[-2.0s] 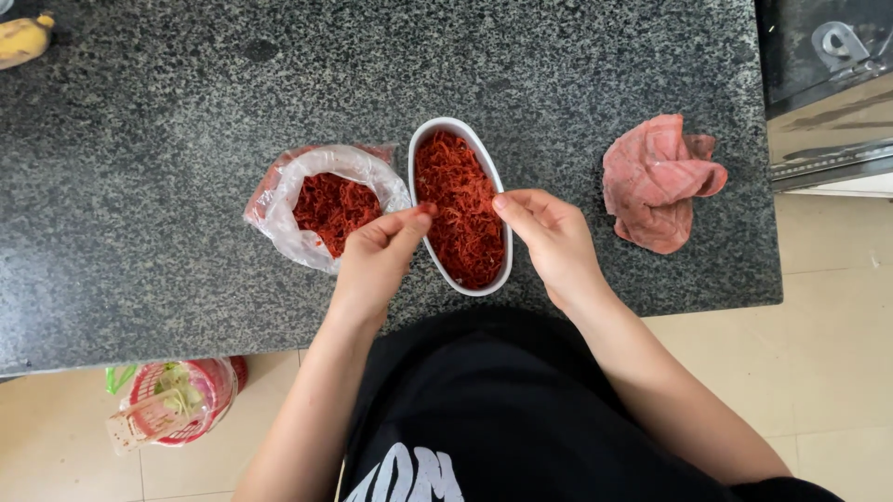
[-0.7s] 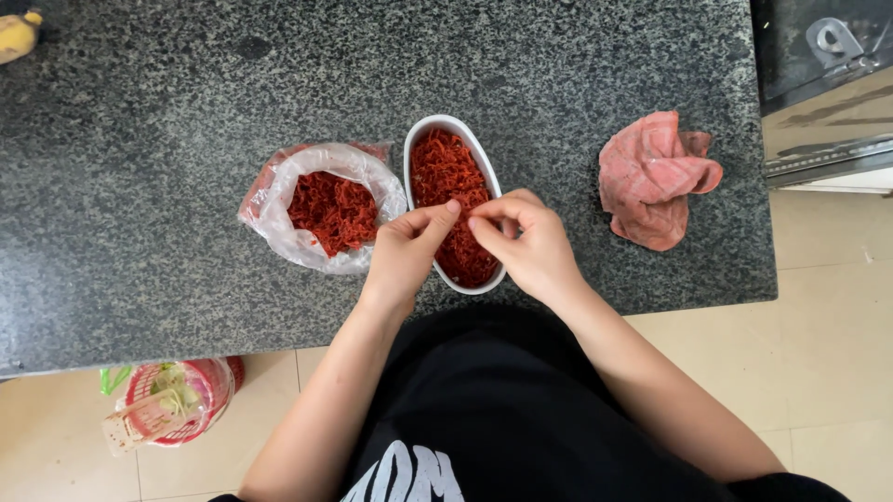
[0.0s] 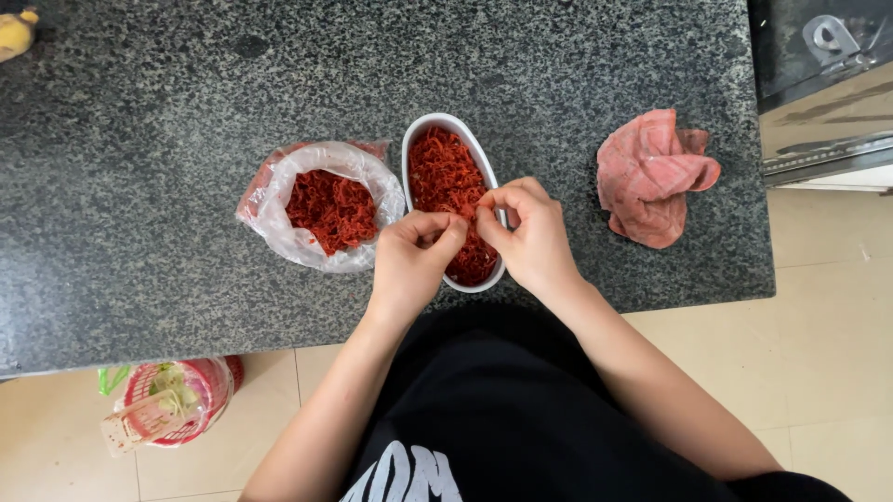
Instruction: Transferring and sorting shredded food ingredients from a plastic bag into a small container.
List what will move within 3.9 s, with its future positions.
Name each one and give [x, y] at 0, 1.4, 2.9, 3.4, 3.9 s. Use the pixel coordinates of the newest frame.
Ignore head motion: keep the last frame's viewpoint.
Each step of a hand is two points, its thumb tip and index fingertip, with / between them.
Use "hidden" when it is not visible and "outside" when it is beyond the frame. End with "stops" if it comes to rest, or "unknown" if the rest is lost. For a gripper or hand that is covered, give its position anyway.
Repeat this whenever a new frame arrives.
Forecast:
right hand: [482, 213]/[487, 204] [472, 225]/[471, 221] [468, 229]/[473, 224] [490, 209]/[495, 204] [470, 221]/[470, 213]

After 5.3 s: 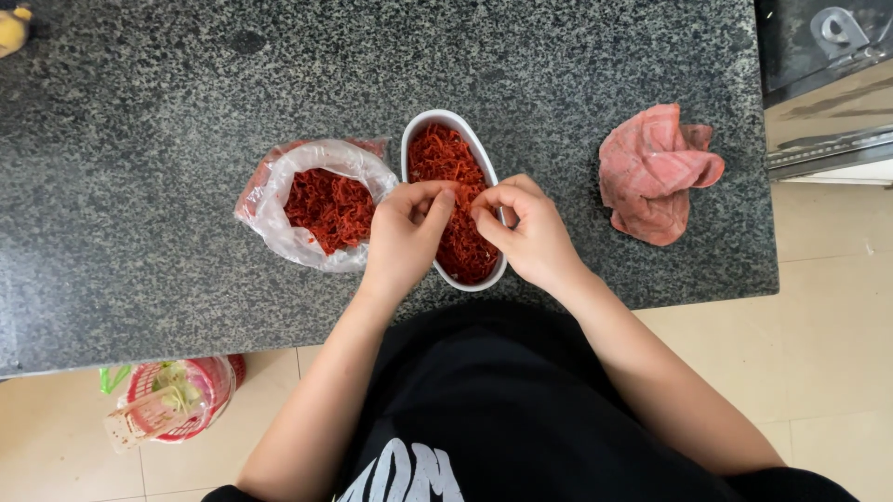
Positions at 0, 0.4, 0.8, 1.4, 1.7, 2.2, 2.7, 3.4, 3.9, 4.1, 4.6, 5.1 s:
clump of red shredded food: hidden hidden hidden hidden hidden hidden hidden hidden [470, 206] [469, 201] [465, 192] [495, 174]
left hand: [447, 194]/[448, 187] [448, 202]/[448, 203] [450, 206]/[457, 206] [436, 200]/[443, 198] [442, 205]/[445, 199] [453, 207]/[449, 200] [414, 181]/[417, 183] [435, 219]/[438, 205] [456, 229]/[460, 214] [452, 221]/[459, 208] [435, 210]/[441, 209] [360, 207]/[350, 210]
right hand: [476, 216]/[477, 208] [477, 213]/[472, 200] [479, 203]/[480, 198] [477, 197]/[476, 187] [461, 208]/[461, 195] [464, 207]/[470, 199] [490, 177]/[497, 173] [473, 235]/[478, 222] [487, 194]/[476, 192] [489, 194]/[477, 192] [500, 178]/[491, 178] [512, 173]/[502, 173]

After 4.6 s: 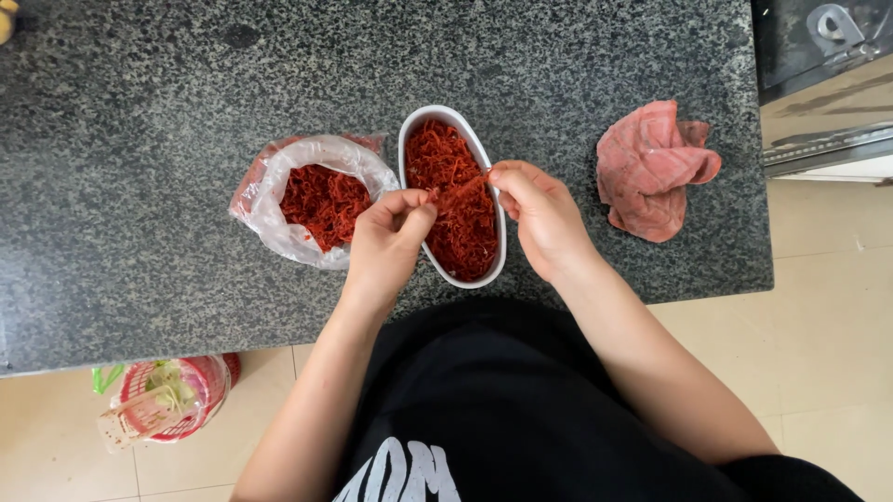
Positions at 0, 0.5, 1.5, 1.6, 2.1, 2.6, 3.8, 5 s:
clump of red shredded food: [462, 190] [492, 172] [460, 206] [459, 207] [452, 203] [452, 206] [464, 206] [471, 203]
left hand: [432, 208]/[438, 207] [356, 205]/[346, 208] [447, 213]/[447, 214] [447, 215]/[448, 210] [446, 214]/[448, 218] [453, 219]/[451, 218] [465, 217]/[456, 210] [456, 214]/[454, 211]
right hand: [497, 175]/[488, 176] [509, 171]/[499, 171] [479, 205]/[466, 203] [479, 203]/[466, 202] [470, 208]/[457, 204] [463, 220]/[465, 210] [475, 213]/[476, 202] [487, 206]/[490, 199]

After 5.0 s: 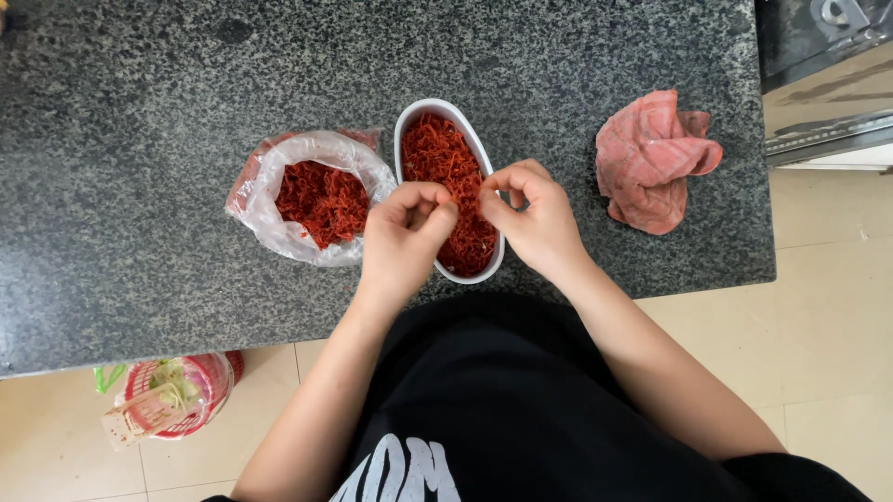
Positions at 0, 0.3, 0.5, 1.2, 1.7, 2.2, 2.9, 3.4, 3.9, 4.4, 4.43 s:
left hand: [452, 209]/[450, 206] [442, 204]/[442, 198] [451, 209]/[444, 208] [464, 213]/[463, 212] [455, 219]/[449, 212] [462, 224]/[452, 219] [448, 219]/[435, 212] [395, 235]/[387, 217] [345, 214]/[334, 198] [357, 212]/[351, 197] [359, 211]/[353, 195]
right hand: [484, 201]/[486, 193] [483, 200]/[485, 193] [482, 201]/[484, 194] [478, 204]/[479, 197] [479, 206]/[482, 196] [472, 209]/[473, 200] [480, 218]/[485, 205] [485, 223]/[486, 207] [460, 225]/[458, 214] [452, 223]/[450, 212] [451, 222]/[449, 211]

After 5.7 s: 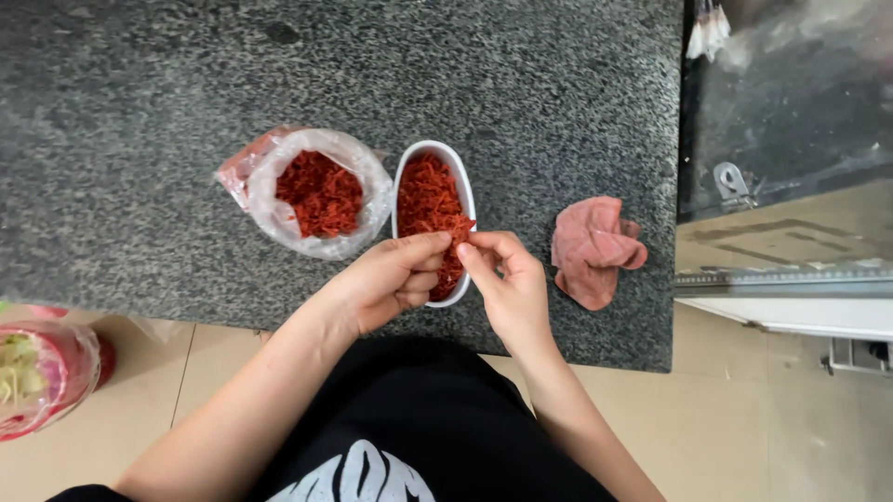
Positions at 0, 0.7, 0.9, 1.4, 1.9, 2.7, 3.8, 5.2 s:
clump of red shredded food: [459, 230] [446, 238] [478, 239] [471, 242] [454, 245] [452, 248] [469, 244] [458, 238]
left hand: [443, 236]/[433, 253] [440, 242]/[449, 248] [411, 216]/[430, 226] [349, 221]/[333, 228] [436, 250]/[433, 237] [426, 231]/[437, 238] [420, 220]/[430, 237] [435, 226]/[440, 240]
right hand: [464, 250]/[463, 243] [458, 257]/[457, 251] [484, 243]/[478, 240] [481, 244]/[466, 248] [466, 249]/[456, 248] [467, 252]/[472, 260] [482, 249]/[473, 241] [464, 249]/[462, 244]

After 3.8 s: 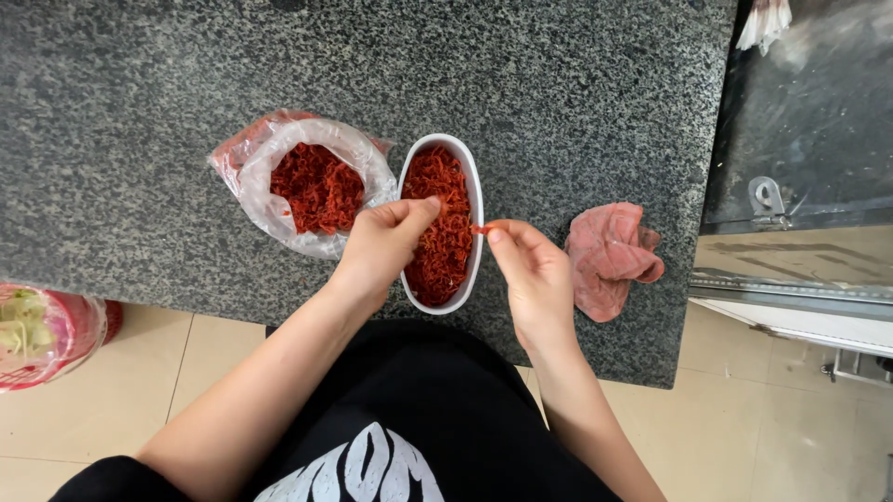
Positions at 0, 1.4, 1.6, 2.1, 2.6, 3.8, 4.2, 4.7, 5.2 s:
left hand: [432, 201]/[440, 219] [447, 208]/[452, 224] [434, 202]/[441, 220] [459, 226]/[466, 229] [458, 231]/[452, 229] [460, 239]/[454, 237] [459, 242]/[447, 239] [421, 212]/[420, 203] [408, 238]/[416, 222]
right hand: [495, 235]/[485, 226] [476, 235]/[474, 229] [492, 229]/[489, 224] [484, 230]/[476, 221] [467, 240]/[470, 234] [469, 238]/[471, 233] [458, 244]/[471, 227] [469, 236]/[475, 227] [461, 244]/[462, 229]

